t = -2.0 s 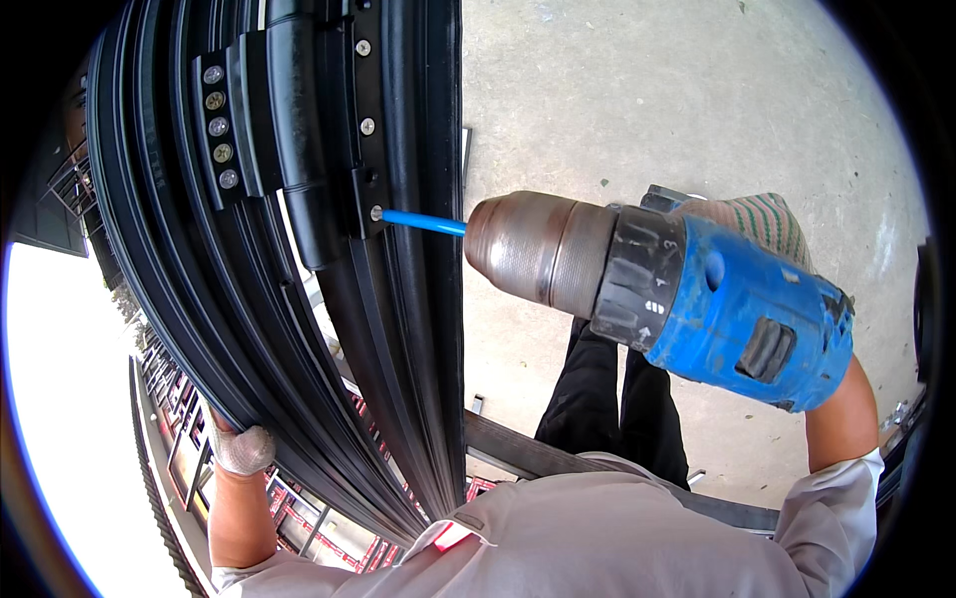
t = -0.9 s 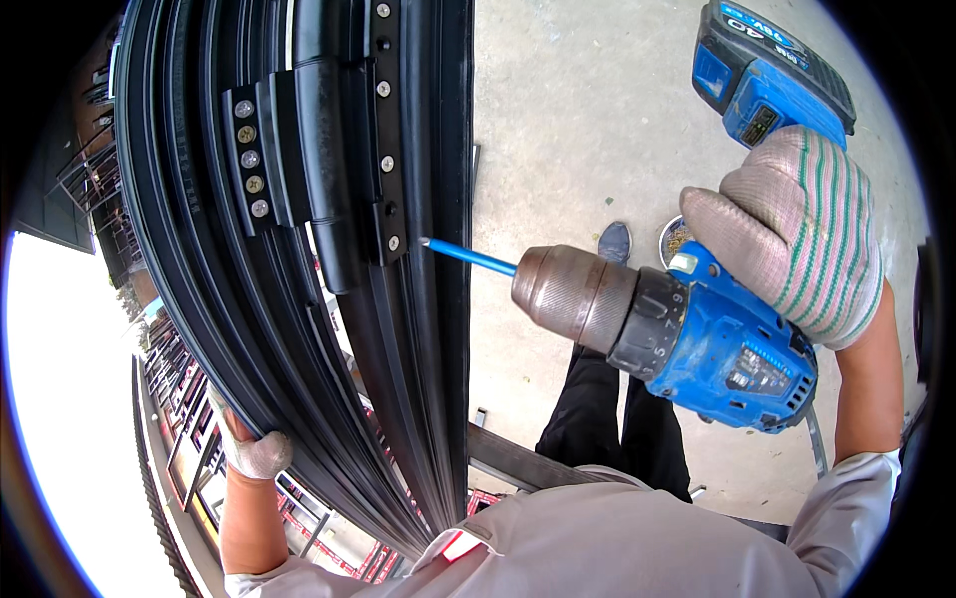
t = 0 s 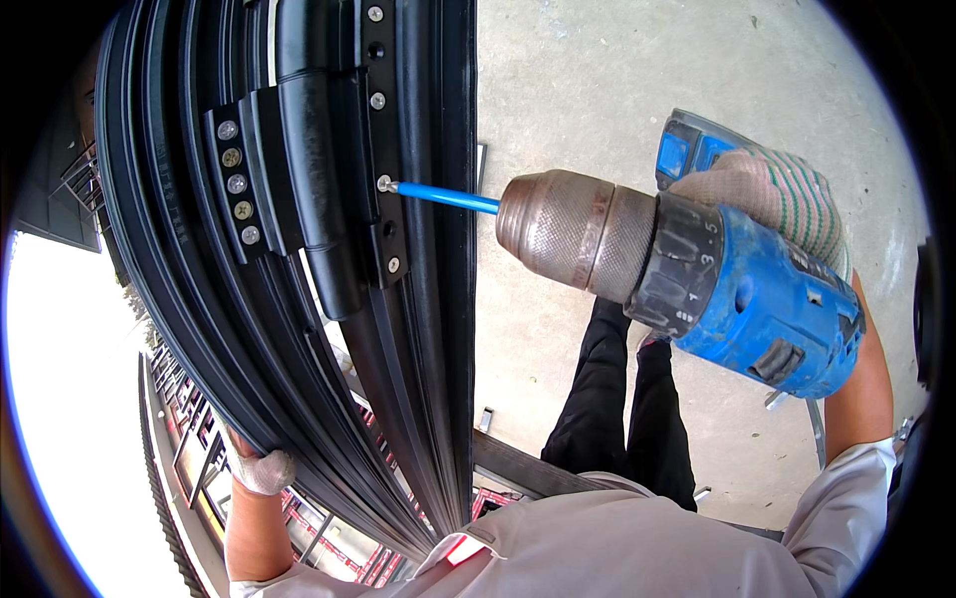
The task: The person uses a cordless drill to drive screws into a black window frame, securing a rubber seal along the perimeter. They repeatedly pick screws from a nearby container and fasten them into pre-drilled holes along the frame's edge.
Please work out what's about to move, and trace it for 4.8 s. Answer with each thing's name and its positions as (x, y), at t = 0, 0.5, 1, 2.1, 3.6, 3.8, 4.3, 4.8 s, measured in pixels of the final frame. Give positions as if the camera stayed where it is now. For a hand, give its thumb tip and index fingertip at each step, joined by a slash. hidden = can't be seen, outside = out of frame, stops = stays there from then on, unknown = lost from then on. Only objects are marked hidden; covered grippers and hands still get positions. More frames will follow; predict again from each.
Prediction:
blue cordless drill: (732, 284) (736, 286) (736, 269) (737, 281) (750, 191) (748, 191) (735, 203) (737, 191)
right hand: (704, 255)/(661, 231) (700, 265)/(655, 232) (694, 284)/(653, 247) (722, 204)/(705, 163) (738, 222)/(698, 191) (738, 225)/(699, 190) (725, 201)/(686, 161) (707, 139)/(669, 93)

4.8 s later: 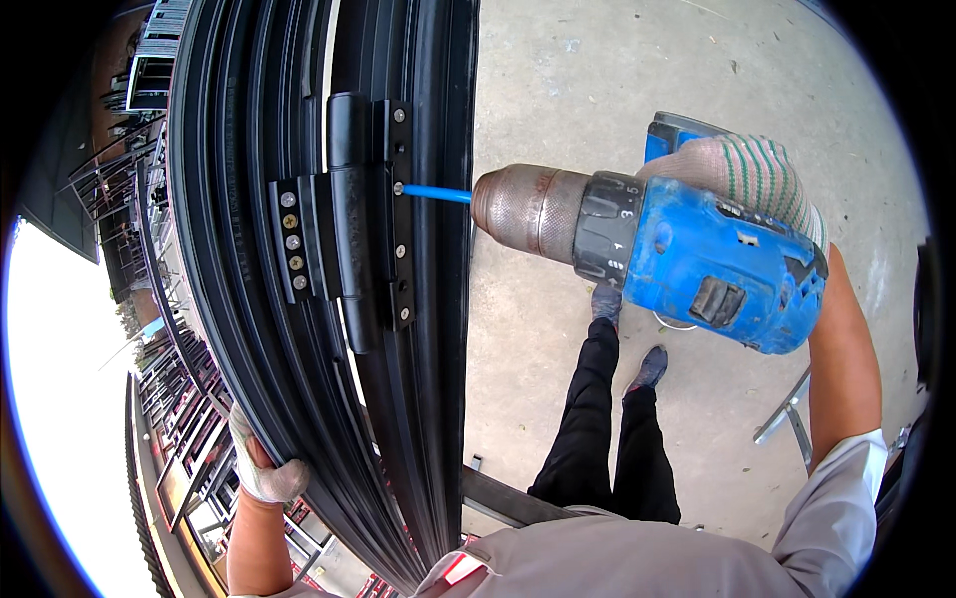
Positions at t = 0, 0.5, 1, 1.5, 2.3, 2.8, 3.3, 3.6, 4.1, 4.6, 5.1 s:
blue cordless drill: (680, 247) (711, 175) (701, 160) (713, 145) (711, 130) (728, 149) (787, 389) (725, 574) outside outside outside
left hand: (297, 465)/(268, 381) (300, 473)/(274, 375) (300, 473)/(274, 380) (299, 472)/(276, 378) (301, 465)/(280, 364) (304, 460)/(267, 365) (296, 418)/(233, 349) outside/(489, 573) outside outside outside
right hand: (656, 206)/(623, 171) (703, 193)/(680, 151) (693, 191)/(673, 145) (686, 176)/(666, 130) (696, 138)/(645, 75) (712, 137)/(661, 76) (729, 388)/(758, 318) (692, 575)/(704, 538) outside outside outside

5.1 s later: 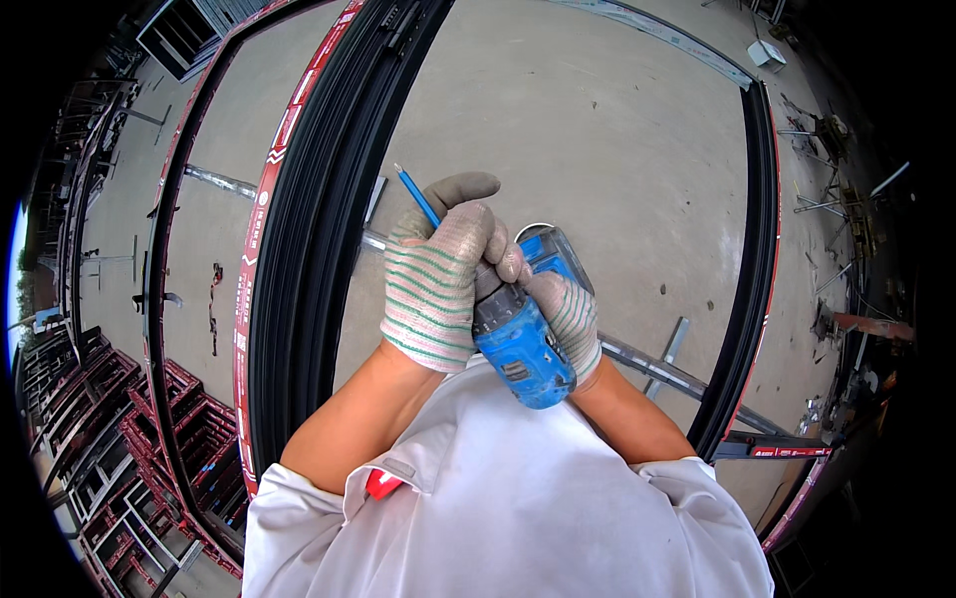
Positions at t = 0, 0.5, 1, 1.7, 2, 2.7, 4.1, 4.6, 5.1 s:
blue cordless drill: (512, 332) (441, 375) (397, 406) (405, 414) (388, 411) (386, 403) (429, 488) (449, 564) (424, 543)
left hand: (481, 203)/(493, 188) (378, 261)/(396, 237) (251, 306)/(357, 271) (253, 332)/(311, 323) (245, 333)/(309, 322) (282, 341)/(310, 311) (361, 529)/(353, 507) (403, 585)/(398, 572) (373, 567)/(372, 555)
right hand: (492, 305)/(493, 279) (434, 339)/(434, 319) (394, 353)/(391, 323) (416, 383)/(414, 348) (399, 381)/(395, 347) (401, 369)/(402, 353) (451, 472)/(437, 468) (445, 548)/(440, 548) (454, 537)/(418, 536)

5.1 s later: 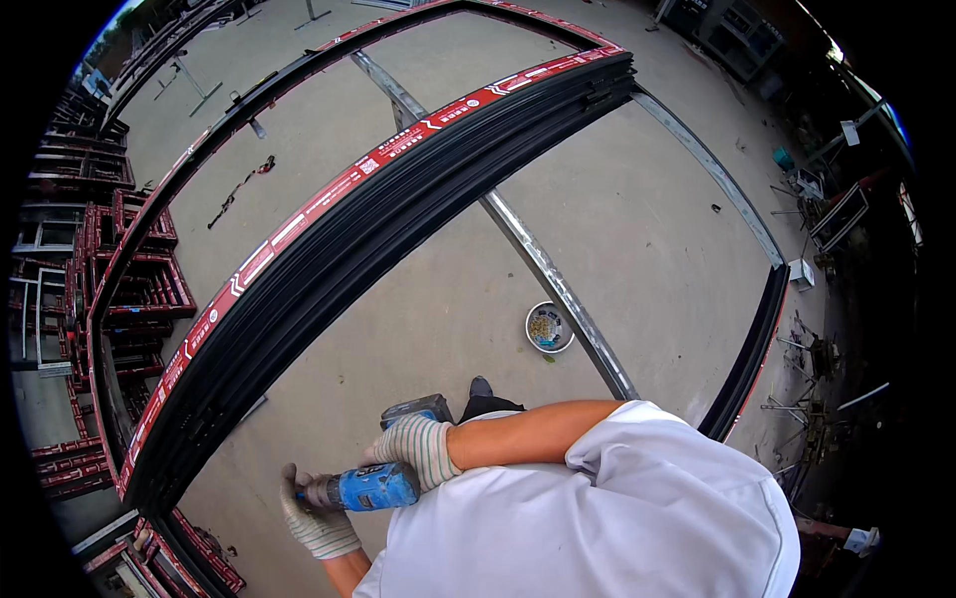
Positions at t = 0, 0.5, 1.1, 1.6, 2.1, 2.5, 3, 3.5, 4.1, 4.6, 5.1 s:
blue cordless drill: (366, 481) (443, 358) (554, 455) (523, 457) (474, 469) (454, 472) (455, 476) (461, 486) stops
round metal bowl of screws: (548, 327) (548, 327) (548, 327) (548, 327) (548, 327) (548, 327) (548, 327) (548, 327) (539, 342) (532, 346) (532, 346)
left hand: (283, 480)/(291, 466) (358, 318)/(372, 323) (455, 358)/(453, 360) (479, 367)/(472, 368) (482, 352)/(475, 353) (500, 354)/(496, 350) (511, 337)/(515, 327) (524, 330)/(534, 321) (514, 351)/(519, 346) (514, 353)/(528, 336) (515, 351)/(522, 336)
right hand: (406, 490)/(364, 470) (456, 376)/(448, 358) (568, 465)/(566, 456) (537, 466)/(534, 460) (483, 477)/(483, 473) (453, 475)/(461, 474) (454, 476)/(469, 476) (456, 482)/(475, 484) stops

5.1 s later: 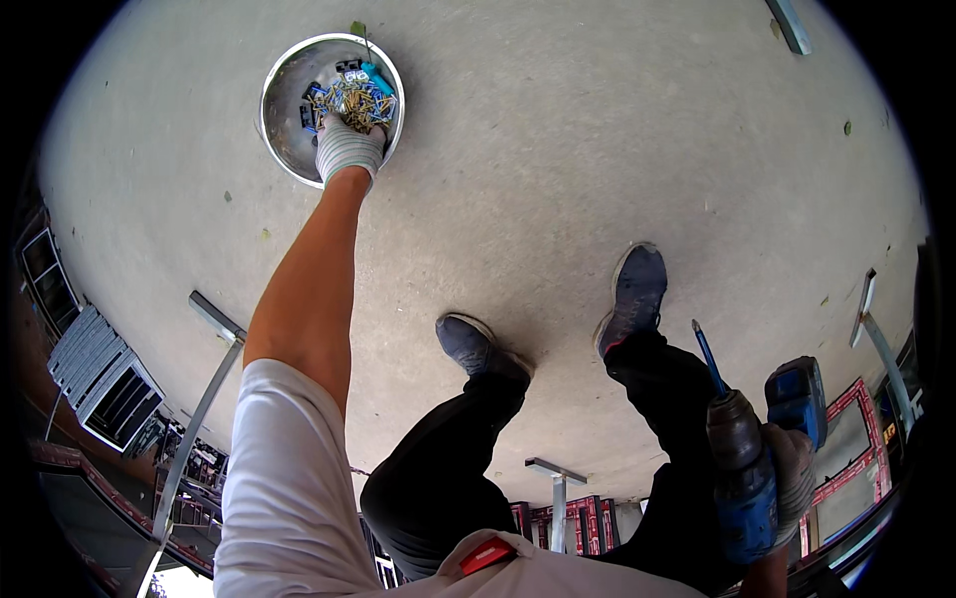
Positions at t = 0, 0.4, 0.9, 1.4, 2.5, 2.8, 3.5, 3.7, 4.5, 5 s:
blue cordless drill: (750, 478) (746, 479) (740, 484) (735, 480) (730, 479) (725, 480) (712, 472) (704, 467) hidden hidden
handful of brass screws: hidden hidden (331, 142) (322, 144) (309, 141) (292, 145) (237, 161) (201, 203) hidden hidden
left hand: (378, 129)/(339, 120) (354, 127)/(337, 123) (318, 125)/(327, 122) (305, 125)/(315, 121) (280, 128)/(300, 115) (265, 130)/(283, 119) (212, 142)/(216, 145) (190, 179)/(192, 184) unknown
right hand: (735, 463)/(770, 427) (732, 464)/(768, 428) (725, 468)/(760, 433) (721, 469)/(757, 433) (721, 464)/(756, 432) (718, 466)/(751, 435) (710, 465)/(739, 433) (704, 465)/(727, 432) unknown

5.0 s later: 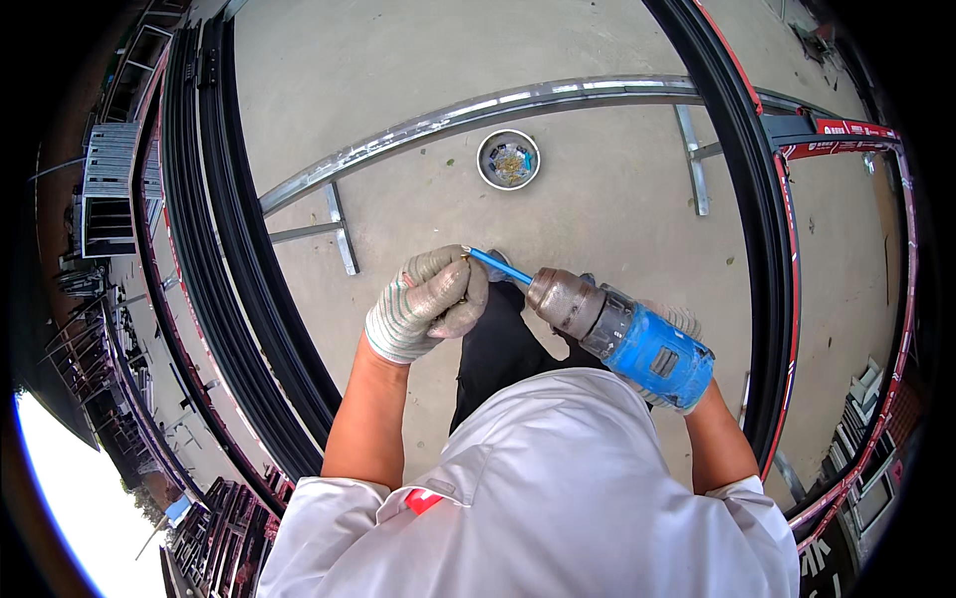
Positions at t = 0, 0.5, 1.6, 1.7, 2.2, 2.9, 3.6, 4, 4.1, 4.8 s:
blue cordless drill: (635, 338) (613, 283) outside outside outside outside (349, 4) (347, 3) (345, 4) (338, 11)
handful of brass screws: (460, 257) (326, 270) (289, 105) (288, 93) (248, 64) (237, 66) hidden hidden hidden hidden
left hand: (458, 262)/(465, 297) (322, 279)/(330, 312) (291, 98)/(281, 143) (289, 88)/(278, 121) (243, 63)/(245, 79) (230, 65)/(235, 83) (228, 54)/(240, 70) (215, 53)/(230, 62) (215, 54)/(229, 61) (215, 52)/(236, 53)
right hand: (606, 357)/(605, 313) (583, 339)/(569, 280) (580, 24)/(530, 1) (567, 18)/outside (401, 7)/(393, 4) (351, 4)/(350, 8) (342, 5)/(354, 18) (341, 6)/(350, 20) (341, 5)/(350, 20) (331, 14)/(341, 27)

